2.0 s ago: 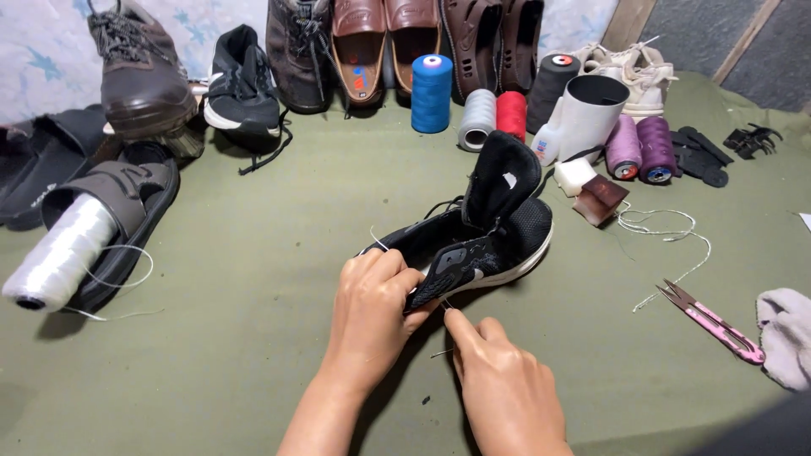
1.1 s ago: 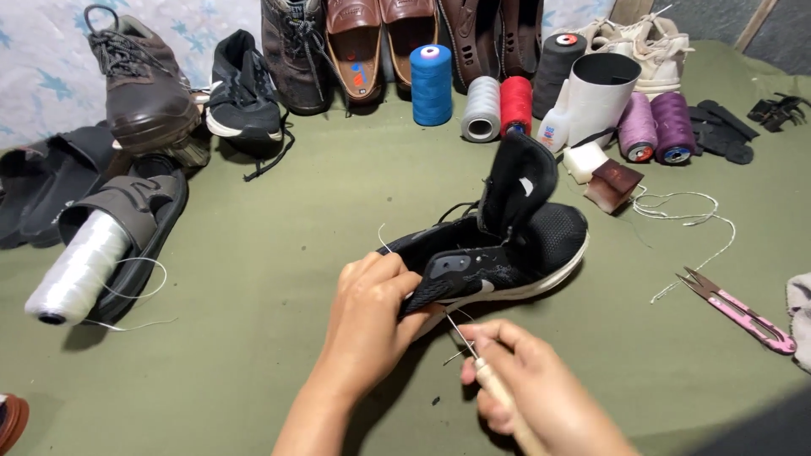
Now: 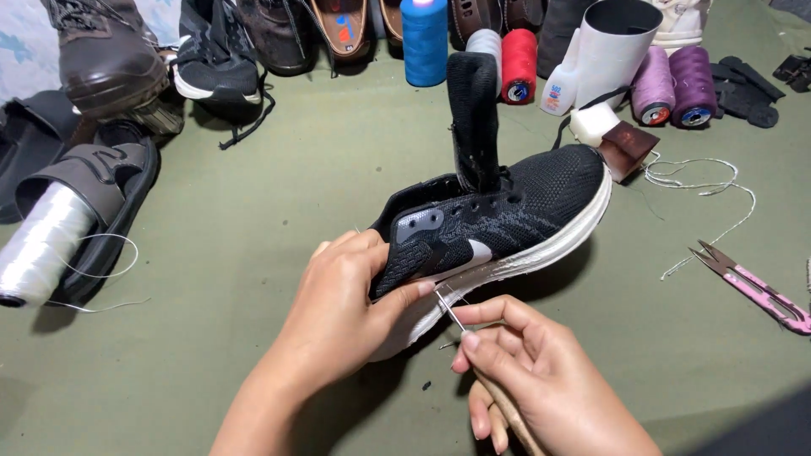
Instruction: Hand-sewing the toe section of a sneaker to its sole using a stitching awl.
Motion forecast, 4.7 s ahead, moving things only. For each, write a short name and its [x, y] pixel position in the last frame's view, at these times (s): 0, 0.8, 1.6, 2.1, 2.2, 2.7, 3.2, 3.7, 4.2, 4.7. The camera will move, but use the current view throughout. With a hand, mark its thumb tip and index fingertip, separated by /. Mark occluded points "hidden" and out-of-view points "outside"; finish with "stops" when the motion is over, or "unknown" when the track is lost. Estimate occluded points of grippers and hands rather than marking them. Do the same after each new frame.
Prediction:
black sneaker with white sole: [469, 241] [411, 244] [418, 296] [437, 295] [436, 295] [436, 295] [437, 295] [437, 295] [443, 295] [449, 297]
stitching awl with wooden handle: [494, 386] [504, 338] [486, 392] [479, 393] [479, 394] [477, 390] [475, 388] [480, 389] [478, 376] [500, 376]
white stitching thread: [399, 242] [449, 289] [435, 328] [454, 340] [453, 340] [452, 338] [452, 337] [452, 338] [445, 332] [455, 341]
left hand: [429, 286]/[390, 293] [376, 270]/[381, 268] [389, 317]/[388, 351] [402, 325]/[411, 341] [401, 326]/[413, 339] [408, 323]/[419, 330] [413, 319]/[422, 317] [417, 322]/[424, 309] [415, 335]/[424, 311] [418, 342]/[425, 307]
right hand: [465, 342]/[455, 326] [502, 350]/[487, 311] [475, 399]/[453, 348] [499, 403]/[449, 355] [502, 404]/[449, 356] [510, 401]/[453, 349] [518, 391]/[464, 332] [507, 381]/[458, 316] [498, 391]/[455, 324] [527, 386]/[486, 362]

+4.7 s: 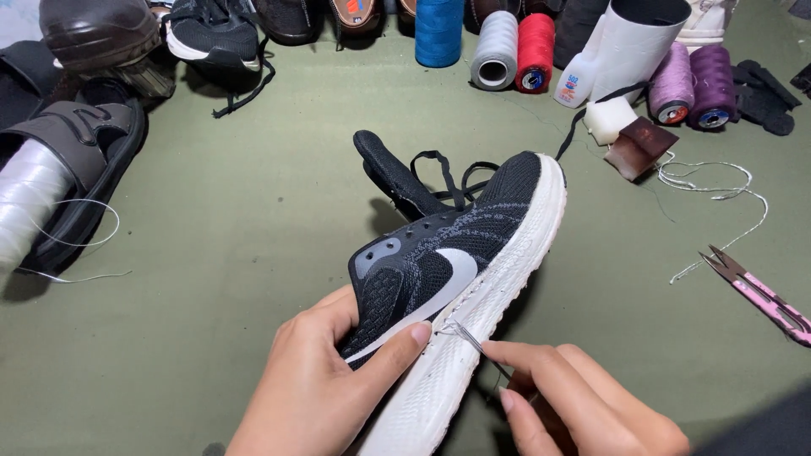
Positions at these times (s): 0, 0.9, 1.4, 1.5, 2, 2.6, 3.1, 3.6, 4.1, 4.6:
black sneaker with white sole: [452, 285] [475, 283] [477, 285] [478, 285] [479, 284] [480, 286] [480, 286] [478, 284] [469, 278] [469, 273]
stitching awl with wooden handle: [502, 369] [505, 364] [511, 354] [512, 352] [512, 351] [507, 357] [506, 360] [624, 308] [603, 313] [630, 360]
white stitching thread: [456, 331] [485, 350] [488, 348] [489, 348] [490, 348] [485, 362] [484, 360] [521, 294] [491, 239] [497, 253]
left hand: [418, 329]/[426, 294] [441, 345]/[437, 317] [442, 349]/[442, 307] [442, 349]/[440, 309] [446, 349]/[435, 327] [447, 349]/[438, 325] [447, 349]/[436, 328] [442, 347]/[438, 322] [484, 300]/[482, 308] [444, 319]/[457, 303]
right hand: [529, 380]/[488, 354] [566, 386]/[509, 371] [567, 368]/[523, 363] [568, 366]/[523, 362] [567, 360]/[521, 362] [557, 376]/[515, 359] [555, 379]/[513, 361] [637, 321]/[621, 284] [596, 301]/[586, 284] [485, 305]/[495, 267]

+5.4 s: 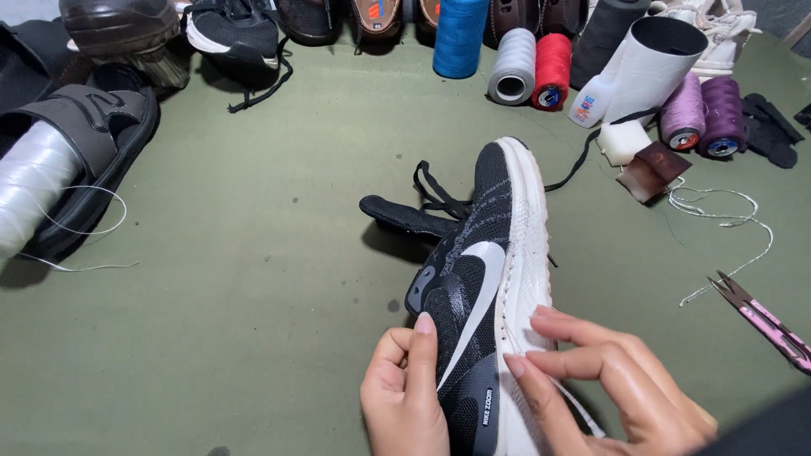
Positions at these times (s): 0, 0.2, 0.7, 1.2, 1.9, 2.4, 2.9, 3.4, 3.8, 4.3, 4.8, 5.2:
black sneaker with white sole: [488, 285] [488, 287] [492, 288] [513, 261] [448, 251] [450, 236] [451, 237] [448, 230] [450, 233] stops
stitching awl with wooden handle: [646, 380] [646, 380] [646, 380] [646, 380] [646, 380] [646, 380] [646, 380] [616, 376] [533, 368] [524, 362] [520, 364] [509, 359]
white stitching thread: [520, 348] [523, 369] [526, 371] [540, 339] [326, 264] [466, 368] [429, 298] [427, 295] [427, 303] stops
left hand: [422, 323]/[426, 371] [425, 322]/[422, 379] [433, 328]/[415, 404] [465, 303]/[440, 392] [308, 238]/[288, 269] [438, 275]/[388, 308] [407, 261]/[392, 261] [407, 245]/[354, 272] [406, 248]/[345, 280] [407, 250]/[345, 281] stops
right hand: [519, 343]/[527, 360] [517, 371]/[516, 392] [538, 379]/[541, 411] [557, 372]/[552, 392] [443, 348]/[441, 365] [440, 353]/[440, 364] [596, 369]/[611, 329] [598, 378]/[599, 350] [533, 376]/[526, 332] [523, 371]/[512, 330] [523, 379]/[507, 334] [521, 372]/[498, 331]

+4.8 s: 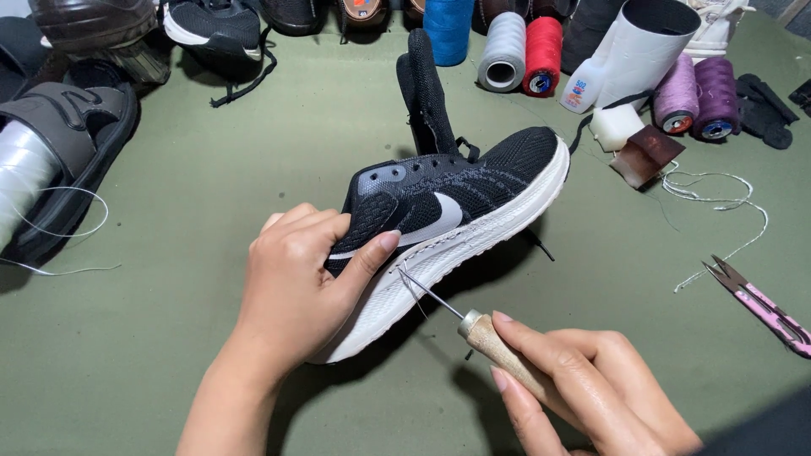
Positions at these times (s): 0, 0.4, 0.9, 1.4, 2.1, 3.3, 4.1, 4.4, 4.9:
black sneaker with white sole: [435, 223] [438, 225] [438, 226] [441, 233] [439, 232] [449, 238] [468, 242] [464, 242] [480, 268]
stitching awl with wooden handle: [502, 351] [491, 346] [469, 356] [463, 351] [478, 357] [465, 345] [507, 383] [510, 384] [501, 377]
white stitching thread: [413, 294] [414, 297] [413, 296] [419, 306] [421, 308] [426, 312] [435, 334] [432, 328] [453, 343]
left hand: [391, 238]/[331, 272] [395, 241]/[335, 272] [399, 246]/[341, 274] [405, 273]/[373, 277] [409, 275]/[371, 290] [411, 288]/[366, 295] [406, 310]/[394, 309] [399, 297]/[378, 310] [434, 298]/[366, 312]
right hand: [508, 366]/[492, 321] [507, 359]/[482, 318] [488, 349]/[454, 319] [489, 347]/[456, 329] [488, 365]/[461, 326] [526, 383]/[458, 330] [501, 389]/[479, 343] [507, 370]/[505, 325] [529, 374]/[501, 357]

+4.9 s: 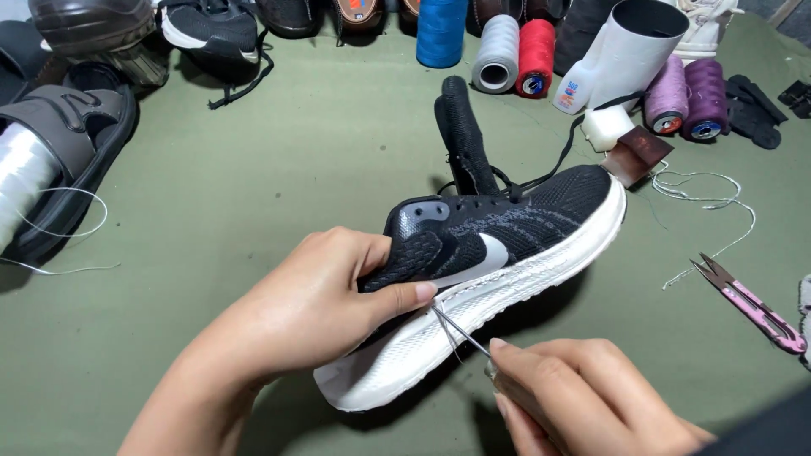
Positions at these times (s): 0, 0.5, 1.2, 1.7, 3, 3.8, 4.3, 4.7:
black sneaker with white sole: [475, 263] [485, 265] [448, 260] [449, 272] [440, 213] [451, 229] stops
stitching awl with wooden handle: [494, 367] [501, 391] [500, 368] [499, 368] [461, 325] hidden hidden hidden
white stitching thread: [449, 337] [454, 345] [335, 301] [363, 310] [336, 232] [329, 254] [330, 255] [329, 262]
left hand: [430, 293]/[363, 306] [431, 315]/[385, 321] [452, 330]/[453, 322] [406, 366]/[426, 373] [396, 278]/[399, 309] [367, 307]/[381, 303] stops
right hand: [522, 365]/[495, 348] [498, 396]/[485, 368] [498, 363]/[490, 351] [491, 373]/[491, 346] [445, 328]/[452, 323] [447, 344]/[436, 314] [448, 353]/[442, 336] [454, 361]/[451, 346]

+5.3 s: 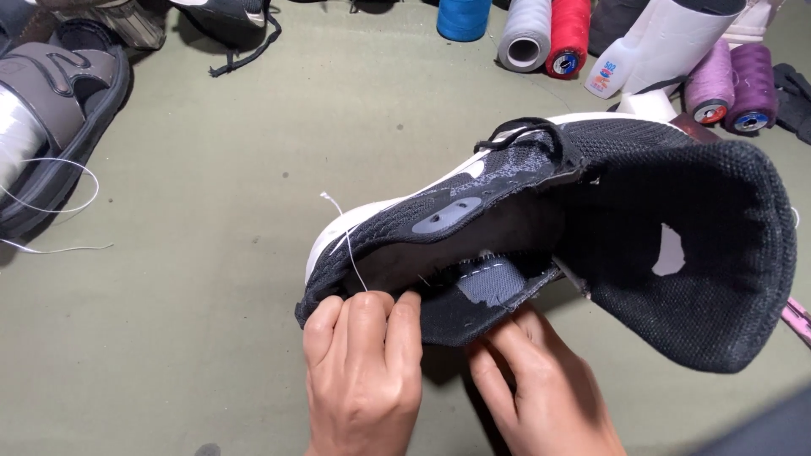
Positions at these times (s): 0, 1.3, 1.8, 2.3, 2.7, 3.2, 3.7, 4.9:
black sneaker with white sole: [492, 225] [511, 245] [501, 210] [502, 209] [505, 213] [510, 228] [506, 225] [509, 249]
stitching awl with wooden handle: hidden hidden hidden [455, 258] [492, 314] [483, 322] [459, 271] [546, 364]
white stitching thread: [350, 247] [358, 273] [371, 219] [440, 296] [438, 295] [439, 301] [437, 299] [465, 315]
left hand: [395, 284]/[410, 302] [381, 312]/[418, 326] [412, 271]/[421, 296] [440, 255]/[408, 222] [440, 265]/[404, 233] [440, 281]/[429, 244] [438, 285]/[415, 255] [456, 291]/[404, 281]
right hand: [475, 353]/[468, 323] [481, 371]/[467, 321] [471, 360]/[470, 328] [482, 319]/[466, 254] [482, 319]/[447, 259] [481, 335]/[446, 280] [474, 340]/[462, 273] [530, 371]/[469, 307]

